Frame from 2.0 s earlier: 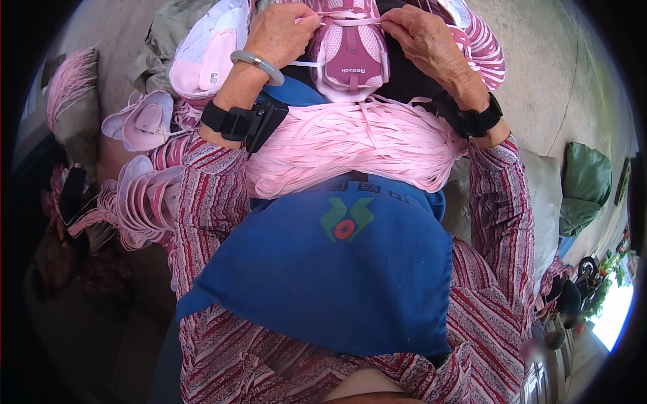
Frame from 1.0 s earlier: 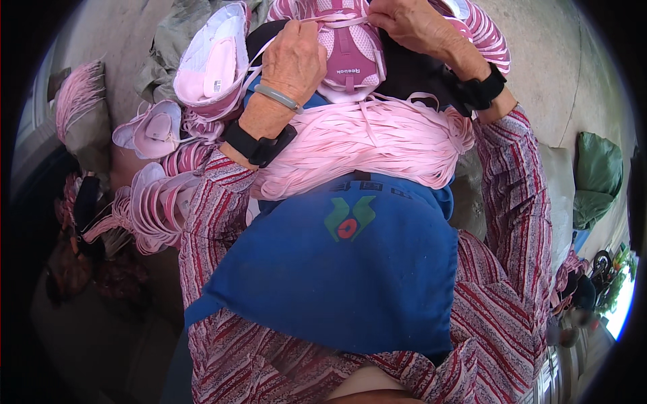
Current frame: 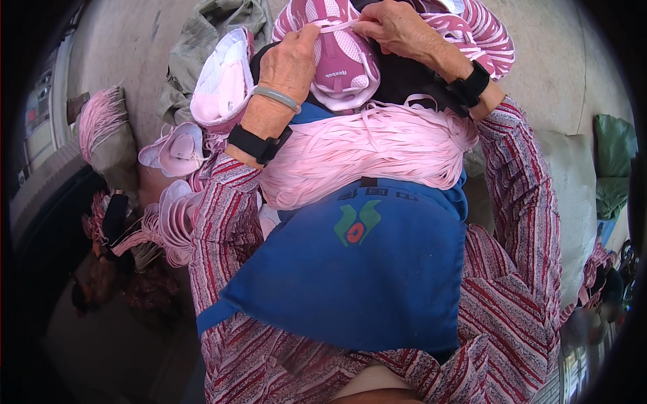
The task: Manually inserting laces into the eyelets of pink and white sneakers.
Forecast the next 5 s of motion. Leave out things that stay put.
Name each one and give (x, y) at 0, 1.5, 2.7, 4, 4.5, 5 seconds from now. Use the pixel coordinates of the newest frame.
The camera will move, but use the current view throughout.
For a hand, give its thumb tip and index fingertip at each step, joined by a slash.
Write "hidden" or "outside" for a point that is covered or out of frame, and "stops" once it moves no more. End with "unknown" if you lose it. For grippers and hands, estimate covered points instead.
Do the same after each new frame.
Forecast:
pink and white sneaker upper: (339, 53) (341, 30) (329, 38) (326, 51) (320, 57) (323, 56)
pink shoelace: (338, 26) (322, 31) (315, 46) (309, 54) (291, 78) (455, 63)
left hand: (308, 45)/(313, 35) (362, 43)/(353, 36) (353, 171)/(360, 164) (275, 84)/(279, 91) (230, 155)/(246, 160) (332, 62)/(364, 85)
right hand: (361, 26)/(371, 31) (368, 46)/(361, 33) (337, 109)/(325, 98) (329, 89)/(350, 89) (340, 61)/(354, 77) unknown

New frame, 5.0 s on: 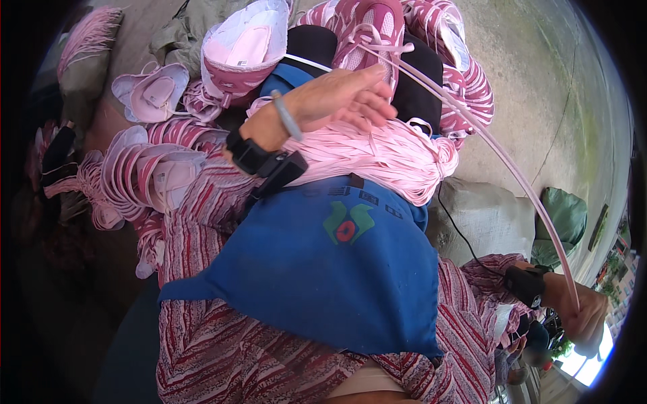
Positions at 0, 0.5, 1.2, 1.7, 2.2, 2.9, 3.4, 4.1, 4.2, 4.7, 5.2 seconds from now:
pink shoelace: (465, 113) (354, 84) (380, 103) (392, 88) (357, 72) (337, 90) (386, 83) (375, 51) (371, 49) (369, 56) (363, 59)
left hand: (376, 66)/(388, 99) (368, 115)/(368, 138) (407, 153)/(396, 169) (365, 92)/(367, 116) (343, 78)/(360, 92) (319, 67)/(331, 74) (386, 104)/(388, 133) (97, 123)/(102, 119) (65, 150)/(66, 153) (59, 138)/(67, 121) (339, 64)/(334, 59)
right hand: (581, 354)/(578, 356) (438, 108)/(449, 97) (415, 76)/(415, 77) (395, 94)/(382, 104) (357, 110)/(359, 109) (328, 141)/(336, 138) (400, 116)/(392, 111) (474, 83)/(465, 85) (481, 89)/(472, 88) (447, 78)/(444, 70) (388, 78)/(393, 79)

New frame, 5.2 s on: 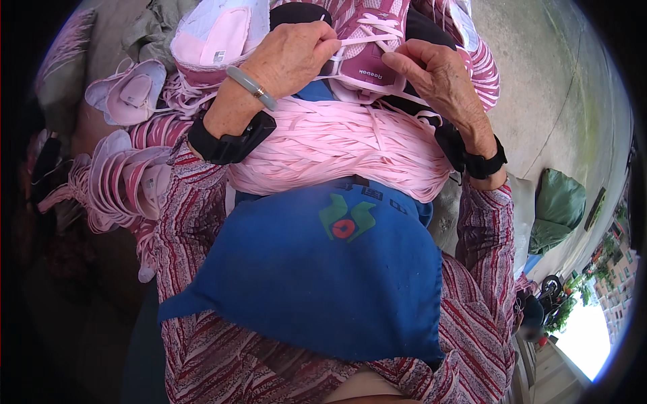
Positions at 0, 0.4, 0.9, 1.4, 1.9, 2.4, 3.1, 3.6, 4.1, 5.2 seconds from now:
pink and white sneaker upper: (370, 50) (370, 50) (370, 50) (370, 50) (373, 48) (371, 53) (378, 53) (387, 55) (392, 62) (391, 65)
pink shoelace: (364, 39) (368, 34) (376, 34) (386, 36) (390, 35) (375, 29) (380, 33) (389, 35) (386, 24) (397, 31)
left hand: (336, 44)/(330, 39) (318, 32)/(310, 31) (319, 36)/(321, 33) (331, 28)/(334, 23) (341, 22)/(338, 27) (350, 19)/(342, 21) (341, 32)/(356, 18) (371, 44)/(380, 40) (386, 50)/(377, 42) (397, 47)/(394, 42)
right hand: (393, 61)/(397, 61) (444, 61)/(443, 63) (446, 75)/(443, 64) (452, 79)/(451, 74) (451, 83)/(451, 72) (391, 49)/(396, 37) (417, 45)/(415, 41) (411, 41)/(413, 45) (403, 37)/(405, 49) (398, 56)/(399, 39)

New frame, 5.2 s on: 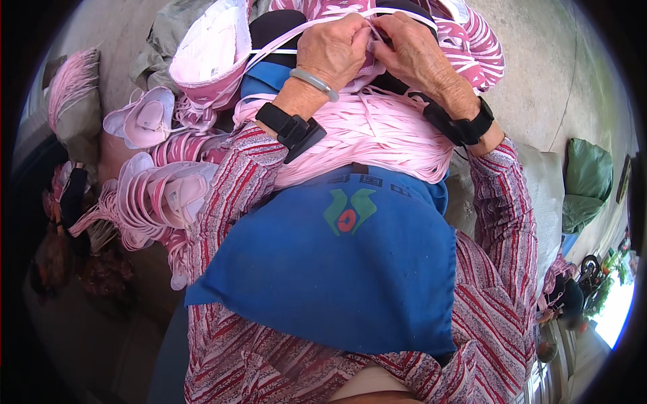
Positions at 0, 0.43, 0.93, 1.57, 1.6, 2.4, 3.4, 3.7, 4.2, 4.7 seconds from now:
pink and white sneaker upper: (364, 50) (325, 38) (325, 38) (325, 38) (325, 38) (345, 38) (338, 39) stops
pink shoelace: (366, 16) (392, 88) (441, 154) (358, 68) (358, 69) (374, 67) (376, 81) (379, 81) (372, 87) (373, 72)
left hand: (369, 32)/(367, 28) (385, 159)/(387, 171) (359, 39)/(385, 56) (407, 157)/(400, 157) (406, 156)/(399, 157) (311, 25)/(303, 22) (339, 58)/(343, 70) (349, 64)/(369, 85) (353, 78)/(368, 103) (364, 78)/(374, 88)
right hand: (374, 40)/(371, 23) (369, 117)/(354, 94) (556, 362)/(549, 346) (359, 80)/(361, 74) (359, 83)/(362, 79) (399, 92)/(395, 92) (371, 22)/(375, 21) (370, 25)/(371, 15) (378, 40)/(384, 30) (366, 24)/(362, 12)

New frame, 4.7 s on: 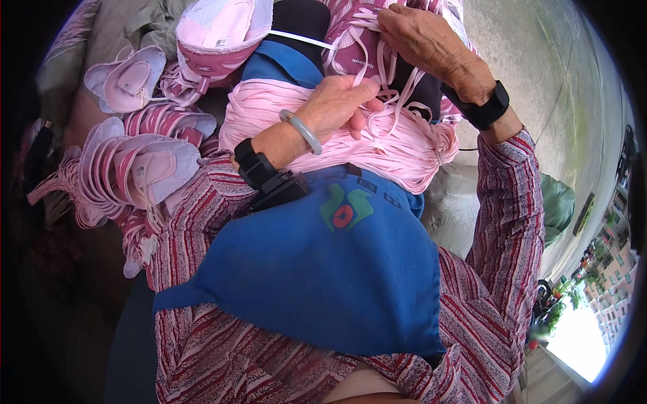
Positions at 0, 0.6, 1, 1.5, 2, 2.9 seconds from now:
pink shoelace: (382, 81) (383, 74) (389, 83) (354, 78) (350, 64) (377, 76)
left hand: (375, 84)/(377, 96) (388, 73)/(385, 84) (385, 63)/(365, 55) (354, 44)/(345, 57) (348, 59)/(335, 81) (391, 126)/(373, 127)
right hand: (389, 35)/(389, 23) (403, 51)/(408, 44) (398, 41)/(399, 32) (393, 40)/(395, 33) (381, 66)/(399, 57) (389, 66)/(394, 39)

